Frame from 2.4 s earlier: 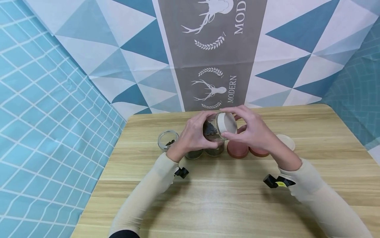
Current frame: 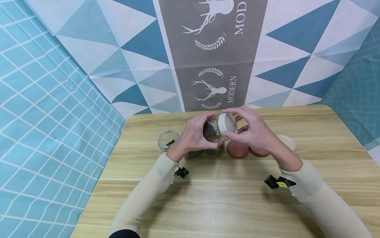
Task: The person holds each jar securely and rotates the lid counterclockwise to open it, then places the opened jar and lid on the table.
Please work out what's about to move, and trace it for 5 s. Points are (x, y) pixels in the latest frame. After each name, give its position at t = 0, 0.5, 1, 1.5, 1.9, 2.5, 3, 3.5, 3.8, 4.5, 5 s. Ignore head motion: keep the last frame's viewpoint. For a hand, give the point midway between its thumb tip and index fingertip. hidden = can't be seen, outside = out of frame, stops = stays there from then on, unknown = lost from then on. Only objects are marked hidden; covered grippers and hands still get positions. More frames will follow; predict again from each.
right hand: (221, 123) (222, 127) (224, 129) (227, 121) (223, 121) (219, 125) (222, 131) (221, 127) (224, 117) (218, 124) (221, 130)

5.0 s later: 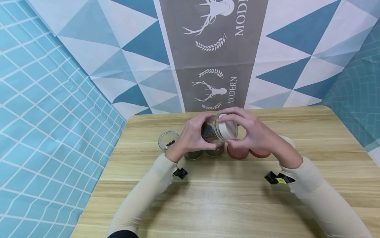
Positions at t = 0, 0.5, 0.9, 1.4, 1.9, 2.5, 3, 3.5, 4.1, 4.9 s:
white jar lid: (229, 127) (234, 125) (252, 126) (272, 130) (295, 135) (308, 131) (307, 135) (303, 142) stops
right hand: (221, 131) (229, 129) (245, 129) (264, 132) (287, 137) (300, 132) (302, 139) (299, 145) (298, 148) (296, 149)

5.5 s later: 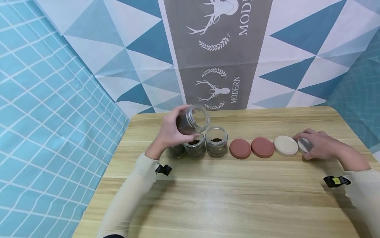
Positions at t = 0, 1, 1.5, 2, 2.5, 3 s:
clear glass jar with dark contents: (192, 120) (150, 121) (142, 122) (140, 123) (143, 131) (145, 138)
left hand: (191, 121) (149, 121) (141, 118) (139, 119) (140, 128) (142, 135)

